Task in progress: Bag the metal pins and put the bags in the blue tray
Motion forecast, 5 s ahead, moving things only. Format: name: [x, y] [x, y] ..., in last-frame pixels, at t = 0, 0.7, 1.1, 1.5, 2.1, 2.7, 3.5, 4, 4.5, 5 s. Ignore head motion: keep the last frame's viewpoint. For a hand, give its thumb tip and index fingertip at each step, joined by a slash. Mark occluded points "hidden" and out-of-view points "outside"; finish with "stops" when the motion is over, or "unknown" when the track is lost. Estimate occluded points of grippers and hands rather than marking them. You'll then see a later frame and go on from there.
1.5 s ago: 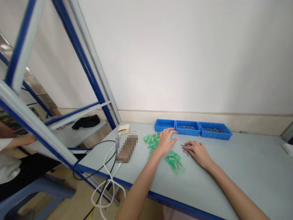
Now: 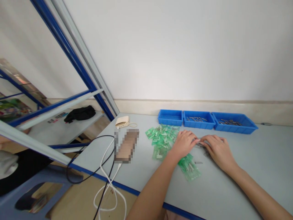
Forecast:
metal pin: [201, 143] [202, 138] [202, 137] [203, 137] [202, 137] [204, 138] [204, 139] [202, 139] [200, 137] hidden
left hand: [200, 141]/[197, 141] [202, 138]/[201, 139] [201, 137]/[200, 139] [202, 138]/[199, 141] [201, 138]/[200, 137] [203, 139]/[198, 144] [203, 139]/[199, 141] [202, 140]/[197, 144] [197, 136]/[192, 144] [208, 166]/[207, 156]
right hand: [202, 142]/[201, 143] [203, 140]/[206, 146] [204, 139]/[204, 141] [204, 138]/[207, 148] [203, 139]/[204, 141] [203, 138]/[209, 149] [204, 139]/[206, 147] [204, 139]/[206, 149] [204, 138]/[204, 147] [202, 110]/[201, 110]

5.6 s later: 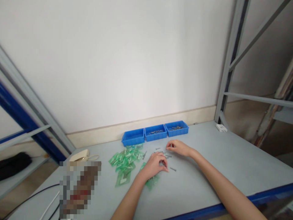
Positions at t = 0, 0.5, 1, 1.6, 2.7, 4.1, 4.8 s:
metal pin: hidden [154, 150] [160, 148] [159, 148] stops
left hand: [170, 171]/[167, 168] [155, 145]/[154, 147] [159, 148]/[160, 151] [158, 147]/[158, 153] [159, 148]/[159, 151] [154, 150]/[154, 152] [155, 149]/[155, 154]
right hand: [167, 148]/[167, 150] [157, 154]/[153, 152] [161, 147]/[162, 151] [160, 149]/[166, 155] [160, 148]/[162, 151] [160, 147]/[160, 153] [158, 149]/[160, 153]

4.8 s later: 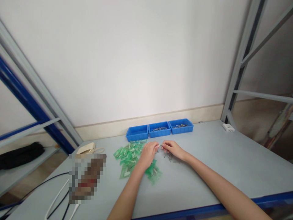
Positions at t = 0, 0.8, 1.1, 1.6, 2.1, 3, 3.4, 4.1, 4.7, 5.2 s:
metal pin: [160, 145] [160, 144] [160, 144] [159, 142] [161, 139] hidden hidden hidden hidden hidden
left hand: [158, 145]/[158, 150] [159, 143]/[159, 148] [159, 143]/[158, 153] [154, 140]/[156, 149] [157, 153]/[158, 150] [161, 145]/[161, 149] [159, 143]/[159, 149] [159, 143]/[159, 146] [154, 150]/[154, 150] [158, 147]/[159, 149]
right hand: [161, 145]/[163, 150] [161, 144]/[162, 150] [162, 143]/[164, 152] [160, 141]/[162, 149] [162, 140]/[162, 139] [162, 145]/[162, 145] [161, 144]/[161, 147] [161, 141]/[164, 146] [159, 149]/[159, 147] [159, 146]/[161, 148]

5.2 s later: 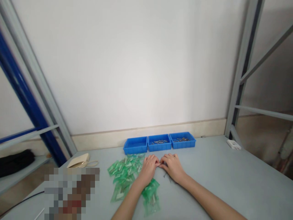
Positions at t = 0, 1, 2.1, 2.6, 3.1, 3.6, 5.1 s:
metal pin: [160, 164] [160, 161] [162, 146] hidden hidden hidden hidden
metal pin: hidden hidden hidden [156, 167] [157, 167] [159, 166] [159, 161]
left hand: [159, 163]/[160, 166] [158, 161]/[158, 167] [159, 176]/[156, 167] [155, 174]/[154, 170] [155, 167]/[156, 168] [157, 164]/[159, 167] [157, 159]/[157, 168]
right hand: [160, 163]/[161, 165] [162, 161]/[161, 165] [162, 145]/[161, 148] [160, 167]/[159, 164] [160, 168]/[160, 166] [160, 165]/[160, 168] [160, 160]/[163, 168]

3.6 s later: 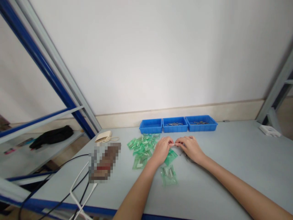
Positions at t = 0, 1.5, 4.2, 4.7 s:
metal pin: [174, 144] [175, 140] [182, 138] [178, 139]
left hand: [172, 143]/[174, 145] [173, 138]/[172, 146] [169, 119]/[168, 114] [176, 140]/[176, 140]
right hand: [176, 143]/[175, 146] [176, 139]/[179, 147] [183, 136]/[184, 136] [181, 137]/[183, 139]

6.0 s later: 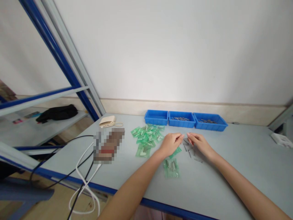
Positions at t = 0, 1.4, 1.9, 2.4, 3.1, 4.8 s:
metal pin: [185, 136] [186, 137] [187, 137] [185, 134] [191, 127] hidden
left hand: [183, 136]/[182, 144] [187, 138]/[185, 139] [186, 138]/[185, 140] [185, 135]/[183, 137] [121, 140]/[106, 134] unknown

